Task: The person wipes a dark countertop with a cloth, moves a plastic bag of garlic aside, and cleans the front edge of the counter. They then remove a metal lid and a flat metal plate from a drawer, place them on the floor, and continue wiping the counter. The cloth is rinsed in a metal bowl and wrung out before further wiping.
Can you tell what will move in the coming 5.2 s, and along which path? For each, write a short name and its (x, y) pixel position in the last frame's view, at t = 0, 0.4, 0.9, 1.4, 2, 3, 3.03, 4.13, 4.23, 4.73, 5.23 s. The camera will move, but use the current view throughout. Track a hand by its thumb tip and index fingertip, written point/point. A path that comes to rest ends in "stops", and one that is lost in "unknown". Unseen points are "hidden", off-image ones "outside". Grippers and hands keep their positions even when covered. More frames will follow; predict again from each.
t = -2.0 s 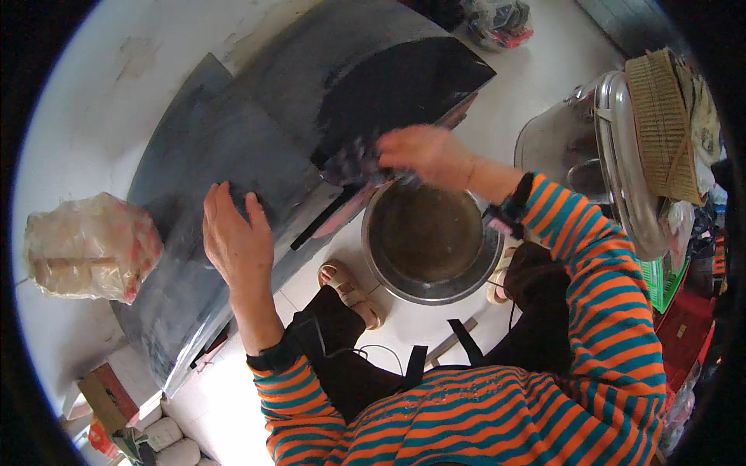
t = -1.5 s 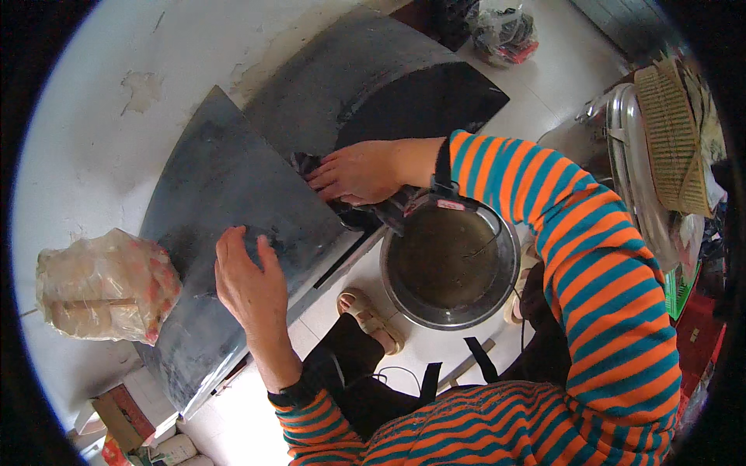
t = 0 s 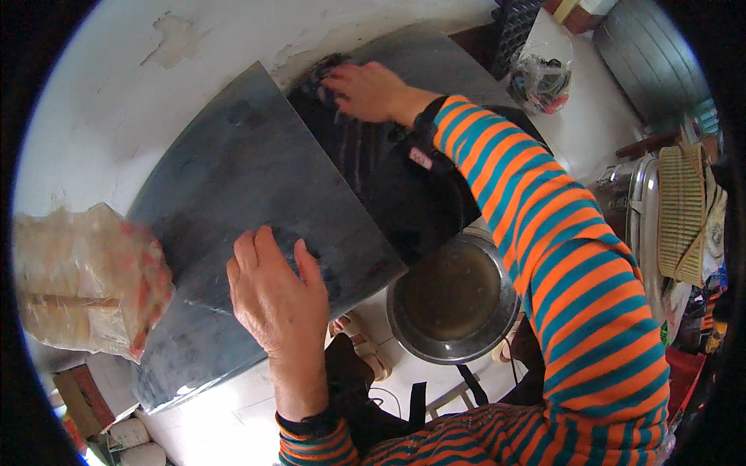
dark patterned cloth: (323, 79) (442, 38) (294, 88) (420, 25) (439, 71) (429, 55) (427, 53) (503, 145) (508, 139) (435, 68) (418, 122)
left hand: (295, 249)/(266, 232) (298, 248)/(268, 232) (298, 244)/(270, 232) (297, 243)/(265, 230) (305, 247)/(274, 229) (311, 254)/(277, 229) (311, 254)/(277, 229) (325, 263)/(294, 232) (326, 268)/(296, 236) (322, 276)/(300, 239) (286, 306)/(274, 273)
right hand: (339, 100)/(328, 82) (444, 47)/(442, 32) (309, 121)/(286, 107) (416, 44)/(406, 27) (418, 108)/(421, 77) (429, 55)/(430, 35) (426, 52)/(426, 34) (497, 164)/(496, 136) (507, 151)/(511, 124) (431, 63)/(430, 46) (413, 162)/(400, 135)

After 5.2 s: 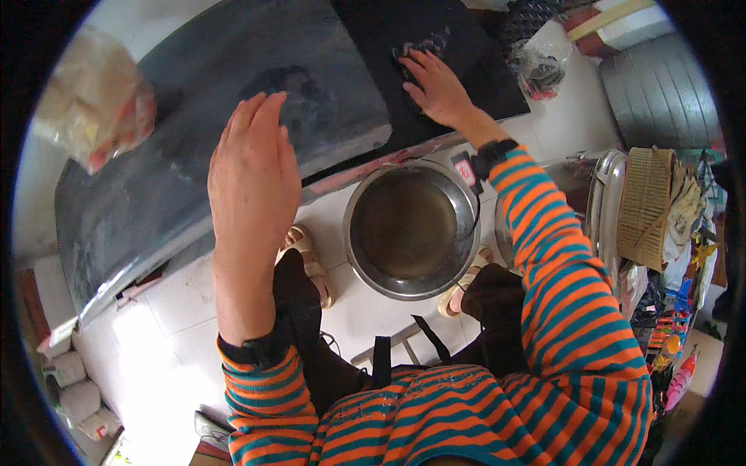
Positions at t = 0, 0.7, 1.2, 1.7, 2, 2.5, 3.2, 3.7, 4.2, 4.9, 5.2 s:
dark patterned cloth: (422, 52) (346, 199) (512, 104) (346, 159) (278, 190) (434, 111) (453, 105) (402, 184) (401, 156) stops
left hand: (275, 131)/(276, 98) (247, 155)/(242, 125) (237, 163)/(227, 132) (231, 169)/(221, 138) (236, 164)/(226, 134) (258, 165)/(249, 135) (245, 161)/(233, 133) (241, 169)/(231, 139) (239, 166)/(229, 131) (242, 170)/(231, 135) (237, 172)/(225, 140)
right hand: (408, 83)/(404, 59) (360, 173)/(351, 153) (501, 107)/(516, 104) (341, 161)/(356, 145) (282, 186)/(295, 177) (433, 125)/(447, 102) (445, 126)/(456, 102) (401, 177)/(427, 146) (402, 159)/(426, 130) stops

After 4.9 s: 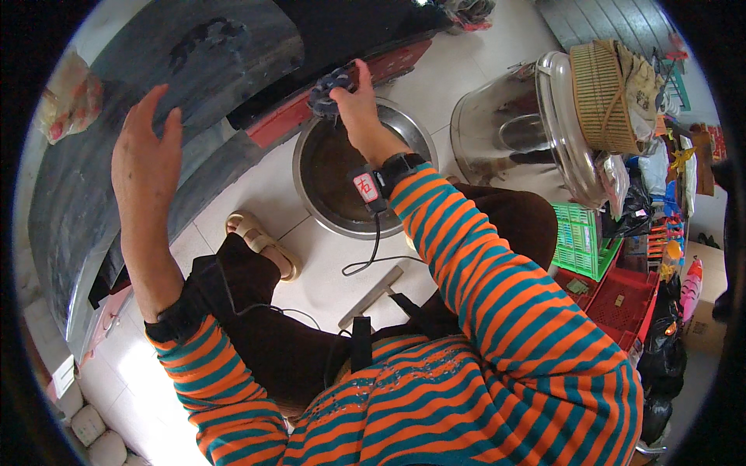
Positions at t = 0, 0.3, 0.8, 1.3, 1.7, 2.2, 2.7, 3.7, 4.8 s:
dark patterned cloth: (330, 91) (330, 94) (329, 92) (394, 52) (318, 81) (261, 140) (404, 38) outside outside
left hand: (170, 110)/(160, 84) (166, 113)/(156, 91) (170, 111)/(161, 88) (162, 112)/(150, 91) (165, 103)/(152, 82) (148, 127)/(139, 122) (151, 130)/(140, 112) (111, 162)/(100, 150) (82, 188)/(72, 180)
right hand: (332, 91)/(352, 62) (333, 92)/(352, 62) (332, 92)/(349, 63) (399, 38)/(412, 31) (316, 72)/(333, 50) (267, 144)/(239, 118) (396, 33)/(408, 13) (280, 22)/outside (269, 4)/outside

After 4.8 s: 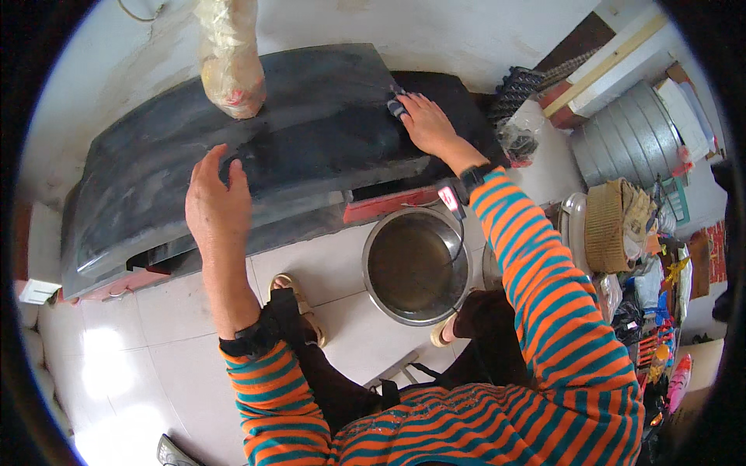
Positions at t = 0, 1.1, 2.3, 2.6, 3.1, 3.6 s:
dark patterned cloth: (399, 105) (359, 163) (242, 218) (237, 183) (310, 121) (322, 60)
left hand: (231, 164)/(218, 148) (225, 160)/(205, 134) (193, 163)/(173, 147) (185, 161)/(171, 142) (222, 155)/(208, 135) (250, 150)/(239, 128)
right hand: (402, 113)/(401, 98) (361, 189)/(346, 162) (233, 223)/(244, 214) (232, 204)/(234, 173) (313, 148)/(301, 122) (316, 71)/(314, 55)

